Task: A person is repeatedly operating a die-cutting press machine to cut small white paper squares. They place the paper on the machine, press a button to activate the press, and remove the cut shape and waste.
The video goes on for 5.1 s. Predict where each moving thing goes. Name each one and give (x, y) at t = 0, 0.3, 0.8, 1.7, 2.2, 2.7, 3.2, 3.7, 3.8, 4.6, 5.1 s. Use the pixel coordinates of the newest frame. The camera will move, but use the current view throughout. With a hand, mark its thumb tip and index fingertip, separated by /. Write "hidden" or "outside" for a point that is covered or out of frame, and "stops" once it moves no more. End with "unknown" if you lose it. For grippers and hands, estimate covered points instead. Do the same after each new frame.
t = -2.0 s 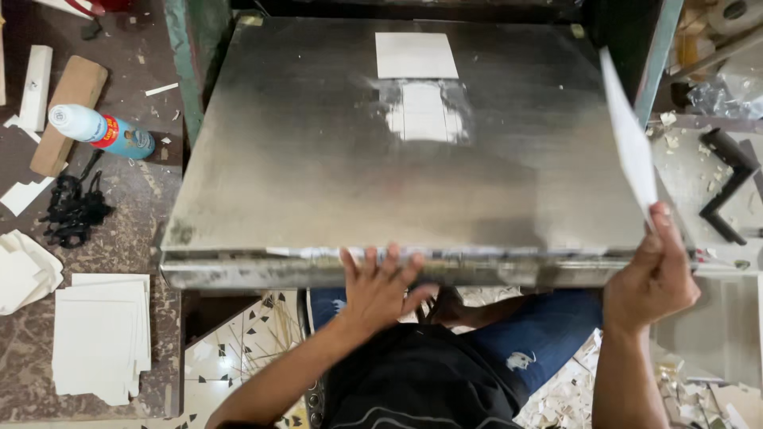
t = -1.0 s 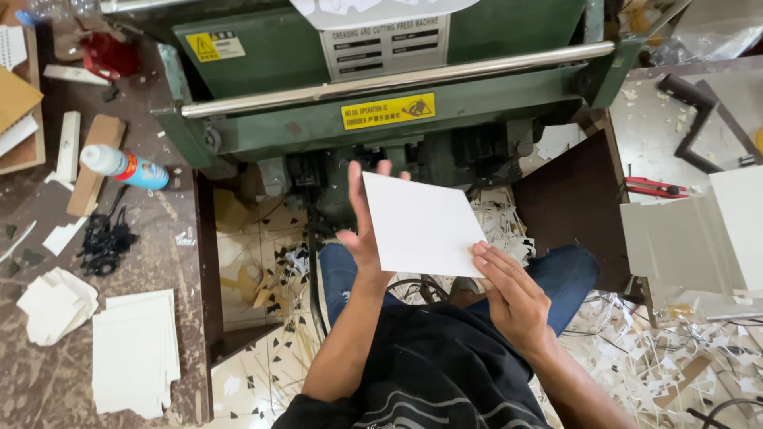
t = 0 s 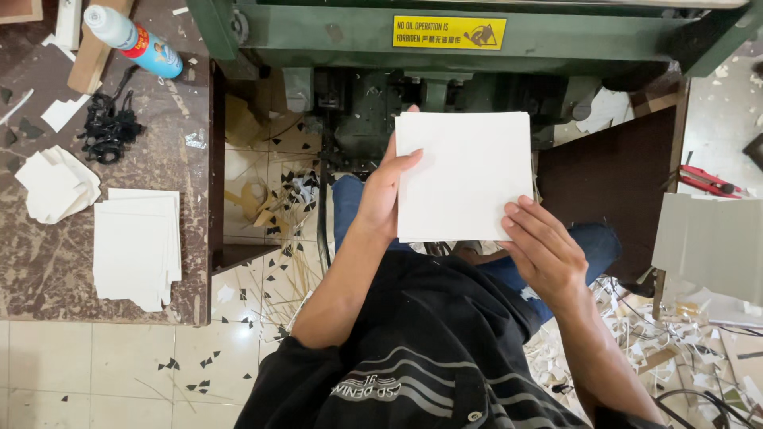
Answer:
white paper square: (464, 176) (454, 173) (456, 177) (445, 176) (441, 160) (476, 152) (516, 144) outside outside hidden hidden
left hand: (421, 158)/(414, 111) (419, 159)/(399, 107) (416, 152)/(400, 115) (294, 205)/(281, 187) (332, 335)/(332, 327) (308, 297)/(301, 295) (313, 258)/(312, 252) (315, 263)/(317, 252) (314, 262)/(316, 254) (301, 244)/(302, 236) (326, 195)/(329, 183)
right hand: (495, 236)/(499, 223) (488, 230)/(493, 219) (482, 238)/(487, 223) (484, 234)/(484, 211) (485, 207)/(480, 191) (514, 203)/(512, 187) (544, 201)/(542, 186) (636, 3)/outside (572, 11)/outside (682, 16)/outside outside

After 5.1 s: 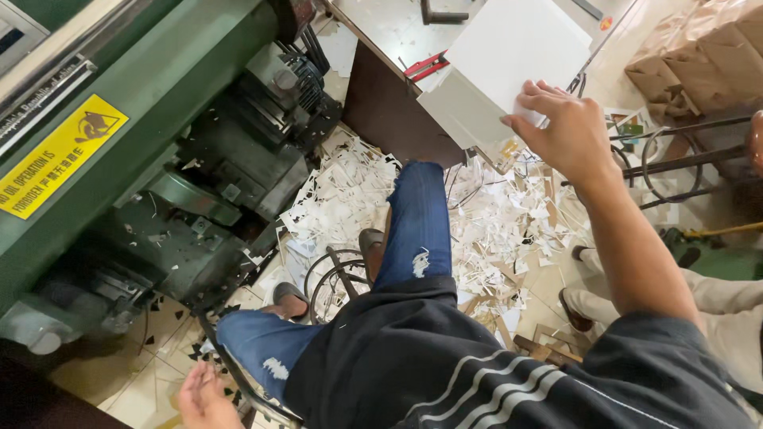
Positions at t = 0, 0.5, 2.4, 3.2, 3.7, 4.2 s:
white paper square: (519, 50) (509, 23) hidden outside hidden hidden
white paper square: hidden hidden (522, 22) (97, 184) hidden hidden
white paper square: hidden hidden hidden hidden (507, 62) (530, 71)
left hand: (209, 383)/(200, 370) (210, 343)/(196, 315) (104, 399)/outside outside unknown
right hand: (508, 120)/(514, 107) (564, 81)/(558, 59) (534, 83)/(529, 74) (151, 185)/(136, 172) (507, 42)/(499, 37) (524, 121)/(516, 118)

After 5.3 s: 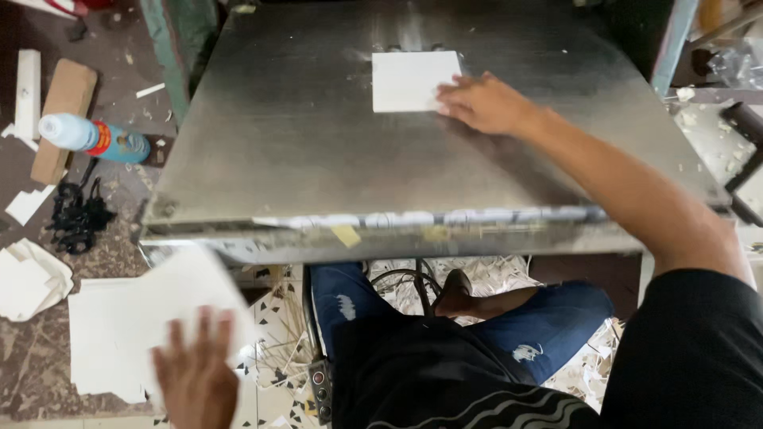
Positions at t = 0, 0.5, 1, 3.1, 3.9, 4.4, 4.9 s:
white paper square: hidden outside outside hidden (203, 342) (44, 402) (69, 363)
white paper square with box cutout: hidden hidden hidden outside (398, 108) hidden hidden
right hand: (446, 109)/(438, 96) outside outside outside (448, 126)/(437, 126) unknown

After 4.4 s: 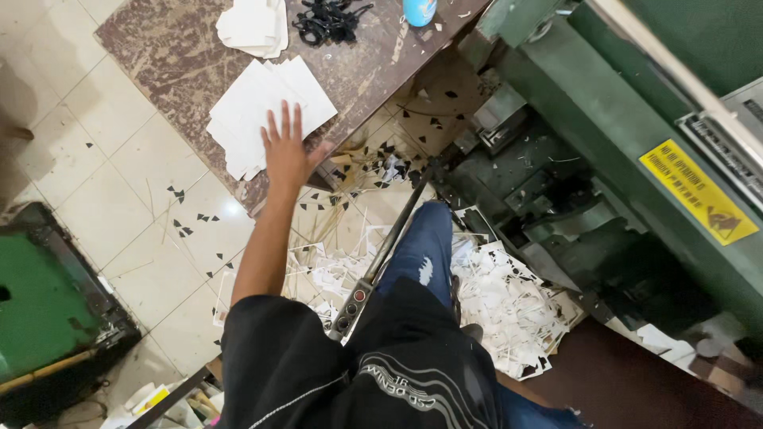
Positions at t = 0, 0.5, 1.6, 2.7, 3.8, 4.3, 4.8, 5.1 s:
steel press platen: (709, 48) (709, 48) (709, 48) hidden (593, 258) stops
white paper square: (277, 110) (334, 104) (334, 104) hidden hidden hidden hidden hidden
white paper square with box cutout: hidden hidden outside hidden (579, 385) (553, 410) (523, 377) (518, 361)
left hand: (334, 148)/(298, 106) (402, 213)/(402, 187) (378, 223)/(372, 203) unknown

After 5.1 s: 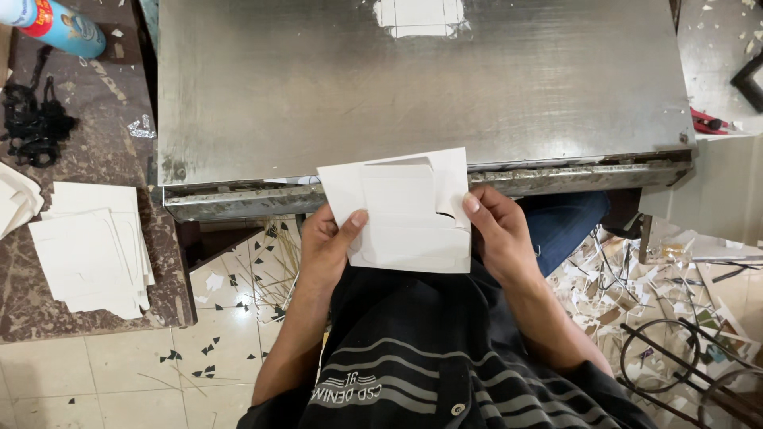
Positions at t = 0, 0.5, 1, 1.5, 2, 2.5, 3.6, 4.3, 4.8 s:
white paper square with box cutout: (403, 212) (394, 219) (406, 204) (437, 218) (492, 202) (476, 118) (318, 166) (30, 243) (0, 211)
white paper waste frame: hidden hidden hidden (391, 172) (409, 171) (316, 181) hidden hidden hidden
left hand: (368, 209)/(364, 206) (356, 209)/(351, 204) (377, 207)/(372, 208) (389, 189)/(403, 182) (376, 181)/(396, 184) (293, 236)/(307, 226) (304, 281)/(270, 232) (14, 277)/(24, 275) (101, 252)/(21, 264)
right hand: (466, 197)/(463, 213) (487, 212)/(466, 232) (486, 191)/(489, 184) (461, 208)/(461, 197) (509, 195)/(508, 191) (500, 121)/(491, 113) (314, 160)/(307, 148) (334, 181)/(330, 178) (334, 191)/(332, 187)

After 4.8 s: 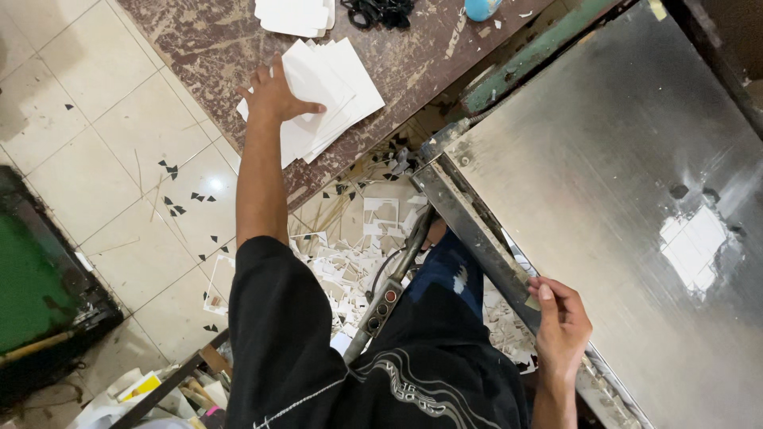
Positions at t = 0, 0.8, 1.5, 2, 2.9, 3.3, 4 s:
stack of die-cut sheets: (316, 98) (309, 99) (306, 95) (314, 81) (688, 306) (690, 325) (685, 309)
left hand: (325, 110)/(274, 53) (312, 111)/(254, 113) (293, 92)/(244, 103) (293, 75)/(279, 70) (681, 296)/(696, 260) (687, 318)/(700, 281) (670, 289)/(676, 260)
right hand: (544, 287)/(540, 280) (546, 286)/(542, 279) (548, 290)/(543, 282) (552, 290)/(545, 283) (689, 333)/(718, 328) (704, 365)/outside (712, 351)/(728, 336)

